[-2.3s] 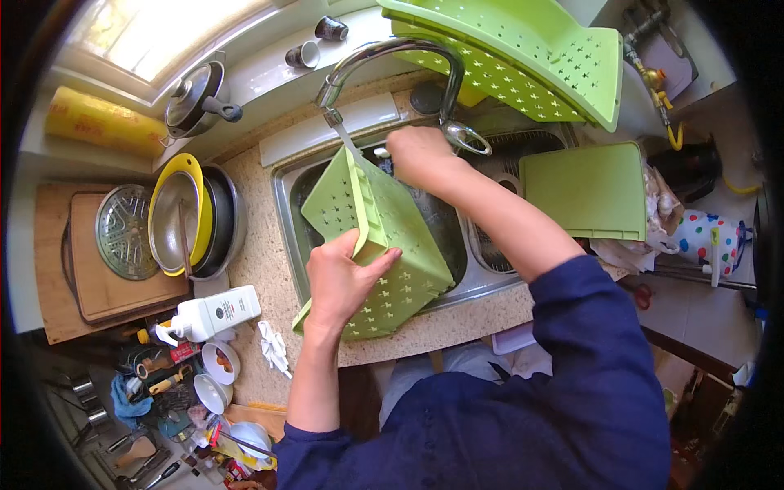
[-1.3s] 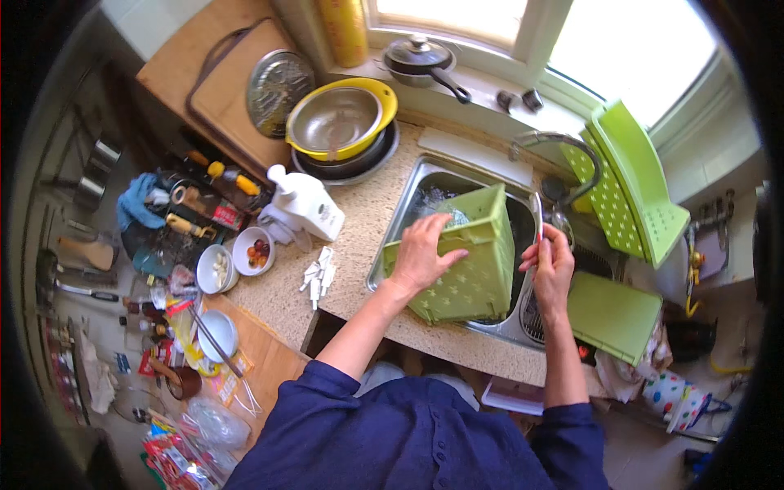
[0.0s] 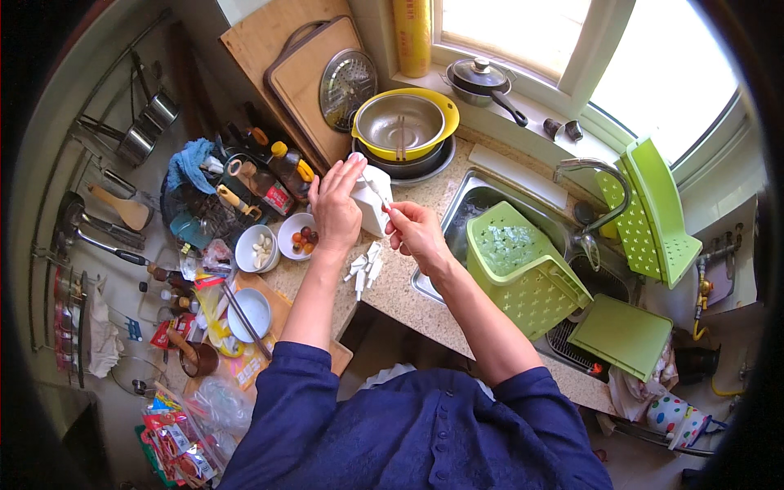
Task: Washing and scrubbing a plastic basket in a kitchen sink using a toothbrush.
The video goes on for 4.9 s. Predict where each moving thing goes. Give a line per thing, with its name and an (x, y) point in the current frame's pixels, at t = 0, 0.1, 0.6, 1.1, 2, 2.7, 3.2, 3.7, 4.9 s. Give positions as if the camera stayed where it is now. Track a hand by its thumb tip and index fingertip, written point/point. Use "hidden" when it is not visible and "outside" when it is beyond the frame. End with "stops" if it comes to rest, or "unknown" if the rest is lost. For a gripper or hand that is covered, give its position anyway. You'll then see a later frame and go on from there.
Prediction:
green perforated plastic basket: (521, 269) (521, 269) (521, 269) (521, 269) (526, 282) (521, 273) (522, 275) (526, 276) (524, 286)
white toothbrush: (382, 202) (382, 203) (380, 202) (492, 247) (569, 314) (568, 336) (561, 326) (560, 323) (549, 296)
left hand: (345, 189)/(363, 161) (346, 189)/(364, 161) (344, 186)/(362, 161) (420, 204)/(434, 170) (562, 267)/(539, 273) (540, 293)/(533, 293) (540, 295)/(534, 294) (536, 293)/(529, 292) (532, 298)/(517, 287)
right hand: (390, 209)/(383, 211) (389, 210)/(382, 213) (388, 212)/(382, 214) (498, 262)/(487, 253) (567, 334)/(570, 317) (579, 369)/(577, 337) (577, 360)/(570, 331) (567, 342)/(562, 331) (547, 318)/(545, 305)

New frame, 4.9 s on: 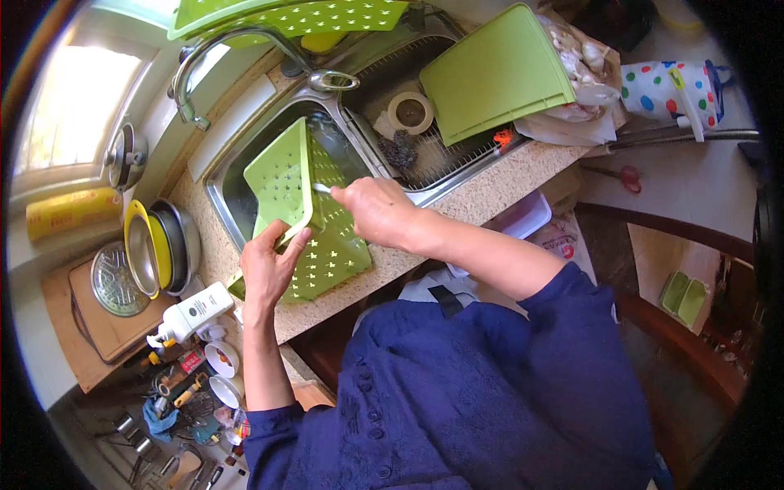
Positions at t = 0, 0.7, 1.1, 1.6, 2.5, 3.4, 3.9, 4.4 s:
white toothbrush: (331, 191) (330, 190) (331, 188) (330, 179) (327, 174) (341, 216) (326, 213) (326, 208)
left hand: (307, 233)/(292, 237) (314, 241)/(299, 229) (312, 241)/(297, 231) (311, 251)/(293, 237) (309, 252)/(293, 238) (302, 247)/(290, 241) (311, 245)/(295, 232) (314, 244)/(295, 230)
right hand: (356, 208)/(343, 197) (360, 210)/(348, 204) (358, 205)/(341, 194) (351, 185)/(339, 181) (350, 192)/(336, 185) (353, 213)/(340, 210) (340, 225)/(331, 224) (367, 213)/(339, 210)

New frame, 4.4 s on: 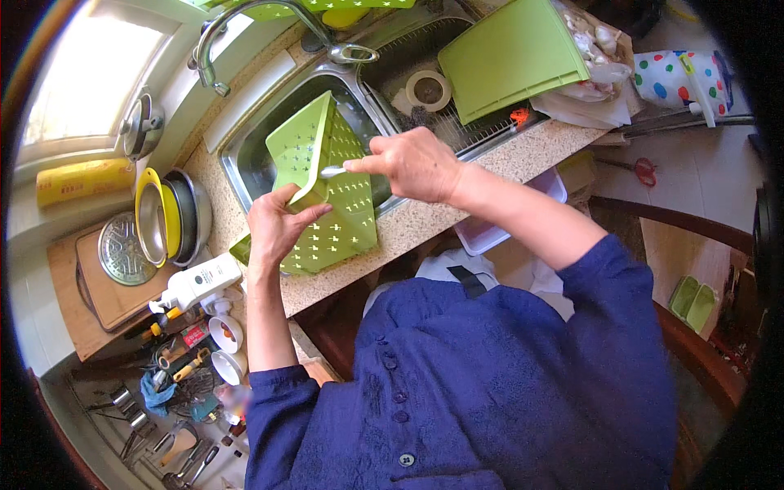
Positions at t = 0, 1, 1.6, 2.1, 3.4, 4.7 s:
white toothbrush: (342, 170) (349, 163) (356, 149) (341, 131) (351, 132) (337, 141)
left hand: (327, 209)/(309, 196) (326, 208)/(308, 197) (332, 180)/(306, 194) (322, 177)/(316, 190) (318, 180)/(311, 198) (317, 201)/(308, 212)
right hand: (382, 178)/(354, 173) (373, 169)/(359, 160) (372, 156)/(359, 152) (363, 137)/(354, 131) (364, 136)/(353, 139) (360, 143)/(357, 139)

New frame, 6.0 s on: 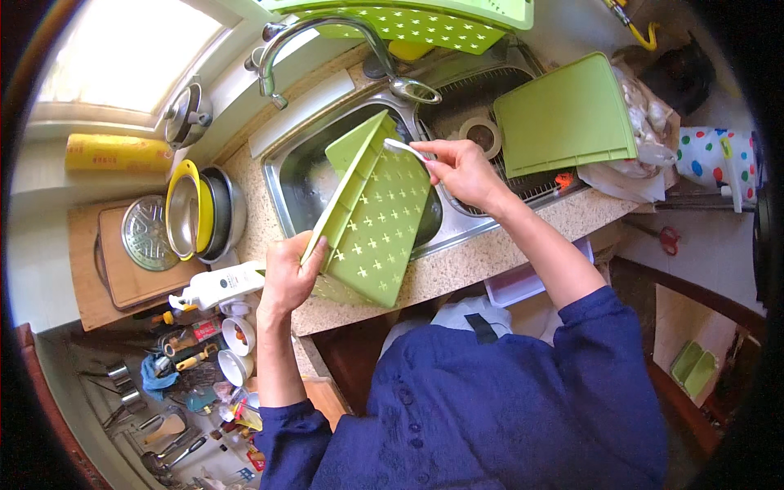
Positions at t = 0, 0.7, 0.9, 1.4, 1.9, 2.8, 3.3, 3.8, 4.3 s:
green perforated plastic basket: (365, 211) (348, 236) (350, 235) (360, 230) stops
white toothbrush: (410, 151) (415, 170) (421, 165) (413, 169) (407, 176) (419, 162) (416, 152) stops
left hand: (322, 240)/(316, 254) (334, 261)/(324, 270) (337, 260)/(327, 269) (336, 255)/(326, 266) (339, 250)/(327, 264) (343, 252)/(330, 262) (343, 255)/(328, 265) (344, 262)/(330, 273) (344, 263)/(330, 273)
right hand: (425, 164)/(413, 152) (430, 179)/(419, 172) (434, 180)/(423, 171) (431, 185)/(421, 176) (422, 186)/(422, 182) (438, 172)/(426, 163) (430, 160)/(424, 154) stops

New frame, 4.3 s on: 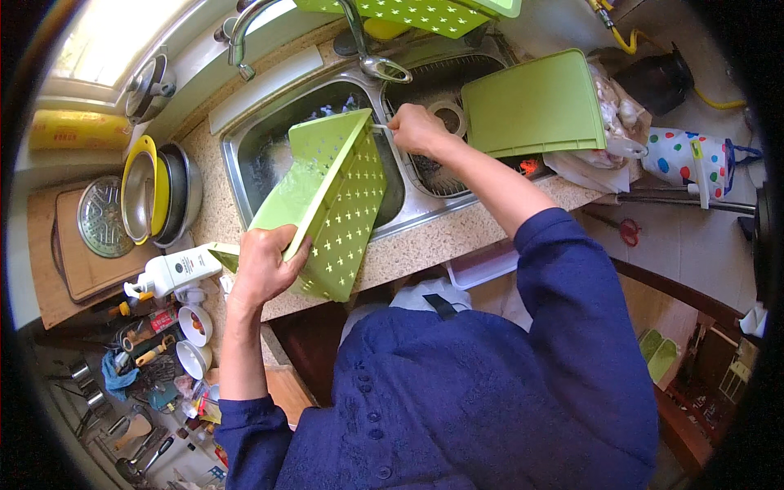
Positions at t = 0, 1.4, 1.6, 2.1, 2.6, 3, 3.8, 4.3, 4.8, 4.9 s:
white toothbrush: (383, 126) (373, 126) (373, 131) (368, 133) (366, 126) (372, 135) (360, 157) (362, 162) (357, 153) (362, 158)
right hand: (396, 137)/(389, 134) (377, 137)/(371, 131) (372, 139)/(370, 132) (372, 141)/(366, 137) (371, 140)/(362, 134) (376, 143)/(371, 132) (364, 167)/(355, 166) (366, 174)/(360, 162) (361, 171)/(359, 154) (366, 178)/(364, 160)

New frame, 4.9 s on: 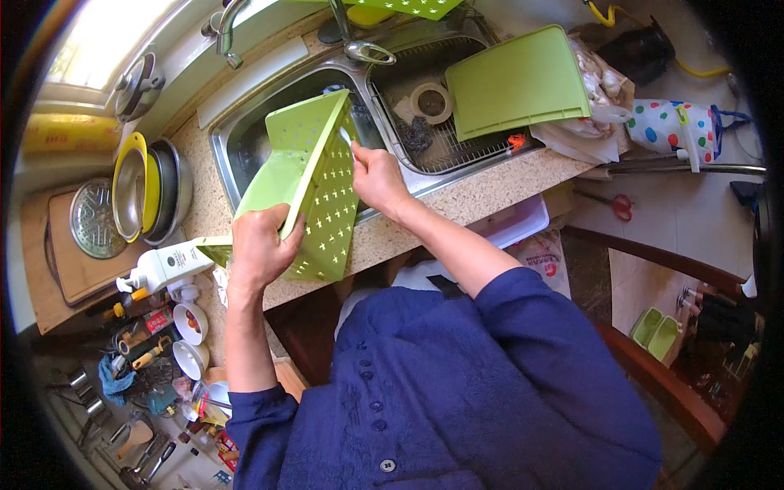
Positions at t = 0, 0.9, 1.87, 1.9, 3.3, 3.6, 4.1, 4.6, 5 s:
green perforated plastic basket: (303, 186) (305, 185) (306, 190) (307, 189) (318, 183) (321, 183) (318, 182) (311, 177) (304, 177)
white toothbrush: (349, 140) (345, 149) (340, 168) (338, 167) (342, 166) (346, 163) (332, 163) (337, 179) (307, 149)
left hand: (299, 218)/(285, 229) (298, 215)/(285, 225) (306, 206)/(290, 221) (306, 204)/(288, 221) (294, 189)/(276, 210) (293, 186)/(275, 207) (288, 177)/(272, 200) (262, 154)/(257, 181) (245, 154)/(246, 177)
right hand: (354, 159)/(351, 142) (354, 170)/(345, 156) (365, 192)/(346, 168) (358, 191)/(341, 173) (369, 175)/(349, 167) (371, 170)/(353, 163) (362, 170)/(344, 162) (366, 192)/(349, 179) (339, 170)/(318, 157)

